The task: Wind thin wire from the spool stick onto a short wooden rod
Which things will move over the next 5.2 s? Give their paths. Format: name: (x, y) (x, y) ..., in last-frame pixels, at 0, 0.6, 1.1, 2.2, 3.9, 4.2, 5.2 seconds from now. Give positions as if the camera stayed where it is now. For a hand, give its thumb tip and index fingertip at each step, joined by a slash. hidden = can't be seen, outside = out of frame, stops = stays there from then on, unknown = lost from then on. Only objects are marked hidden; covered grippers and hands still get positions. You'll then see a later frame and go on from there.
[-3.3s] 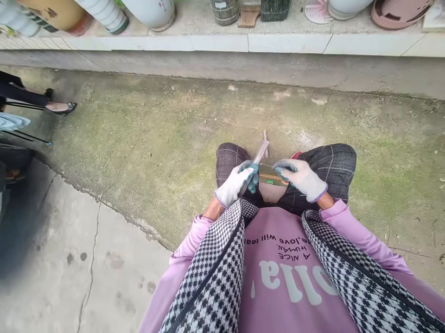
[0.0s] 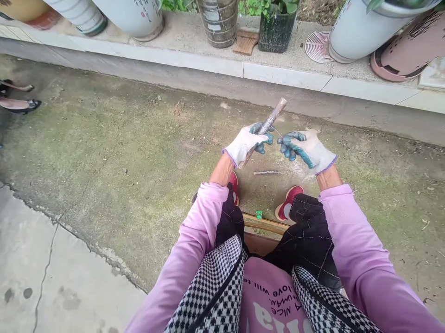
thick wooden spool stick wound with wire: (265, 129) (269, 127) (266, 132) (271, 131) hidden (258, 119) (268, 134)
short thin wooden rod wrapped with wire: (266, 173) (262, 164) (266, 168) (263, 163) (274, 170) (275, 163) (277, 141)
right hand: (275, 140)/(281, 144) (279, 139)/(280, 141) (277, 149)/(278, 151) (281, 145)/(285, 150) (281, 145)/(280, 147) (274, 148)/(274, 149) (281, 146)/(278, 148)

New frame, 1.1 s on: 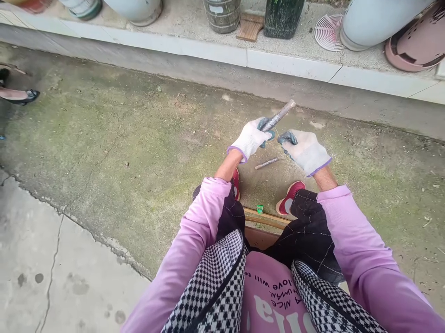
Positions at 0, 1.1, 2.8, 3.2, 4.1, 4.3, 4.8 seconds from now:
thick wooden spool stick wound with wire: (268, 125) (274, 124) hidden (261, 112) (271, 127) (263, 113) (267, 116)
short thin wooden rod wrapped with wire: (268, 163) (265, 158) (276, 165) (277, 157) (280, 135) (281, 130) hidden
right hand: (280, 143)/(281, 145) (284, 139)/(288, 144) (284, 139)/(283, 141) (277, 143)/(277, 144) (284, 140)/(281, 142) (281, 140)/(278, 142) (267, 146)/(266, 143)

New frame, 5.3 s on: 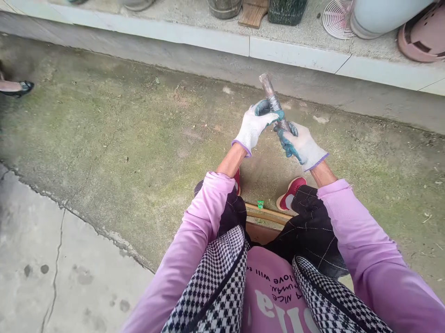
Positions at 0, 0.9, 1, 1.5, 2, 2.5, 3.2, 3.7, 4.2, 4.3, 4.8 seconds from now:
thick wooden spool stick wound with wire: (279, 112) (285, 116) (285, 119) (296, 109) (285, 150) (291, 136) (292, 135) (318, 120) (409, 80) (418, 78) (423, 77)
short thin wooden rod wrapped with wire: hidden hidden (264, 132) (259, 160) (252, 162) (246, 163) (268, 161) (285, 159) (283, 158) (285, 154) (282, 127)
left hand: (283, 110)/(276, 101) (283, 97)/(276, 97) (282, 99)/(277, 98) (287, 116)/(287, 108) (276, 140)/(274, 138) (280, 140)/(277, 142) (281, 136)/(274, 133) (315, 147)/(296, 156) (302, 153)/(304, 149) (298, 160)/(302, 150) (294, 116)/(288, 117)
right hand: (270, 132)/(276, 132) (285, 124)/(279, 134) (284, 124)/(279, 137) (286, 121)/(297, 127) (287, 167)/(290, 163) (292, 146)/(300, 145) (290, 152)/(292, 148) (308, 141)/(308, 137) (391, 104)/(368, 102) (400, 101)/(379, 97) (403, 85)/(396, 88)

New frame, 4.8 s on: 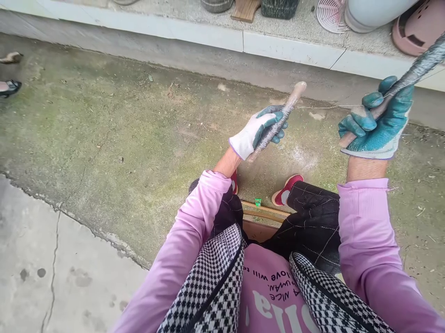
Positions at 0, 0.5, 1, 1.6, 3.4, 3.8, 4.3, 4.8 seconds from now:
thick wooden spool stick wound with wire: (416, 71) (390, 73) (411, 69) (399, 71) (364, 98) (292, 102) (323, 91) (331, 82)
short thin wooden rod wrapped with wire: (277, 124) (270, 106) (280, 126) (280, 133) (262, 114) (267, 119) (272, 117) (272, 112)
left hand: (288, 113)/(282, 114) (287, 104)/(275, 102) (292, 134)/(290, 123) (287, 141)/(287, 136) (257, 92)/(280, 98) (257, 99)/(272, 117) (267, 102)/(280, 106) (281, 106)/(276, 96)
right hand: (396, 80)/(389, 83) (373, 92)/(354, 98) (390, 75)/(378, 88) (381, 80)/(372, 85) (374, 44)/(365, 62) (270, 130)/(290, 132) (287, 123)/(289, 121) (291, 127)/(293, 125)

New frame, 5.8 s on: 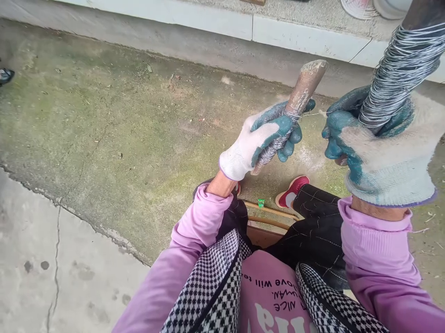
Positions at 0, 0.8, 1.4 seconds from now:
thick wooden spool stick wound with wire: (395, 79) (369, 85) (353, 104)
short thin wooden rod wrapped with wire: (288, 121) (294, 132) (287, 125)
left hand: (290, 108)/(303, 108) (297, 120)/(306, 116) (277, 106)/(298, 107)
right hand: (327, 119)/(325, 124) (314, 113)/(324, 125) (301, 144)/(317, 143)

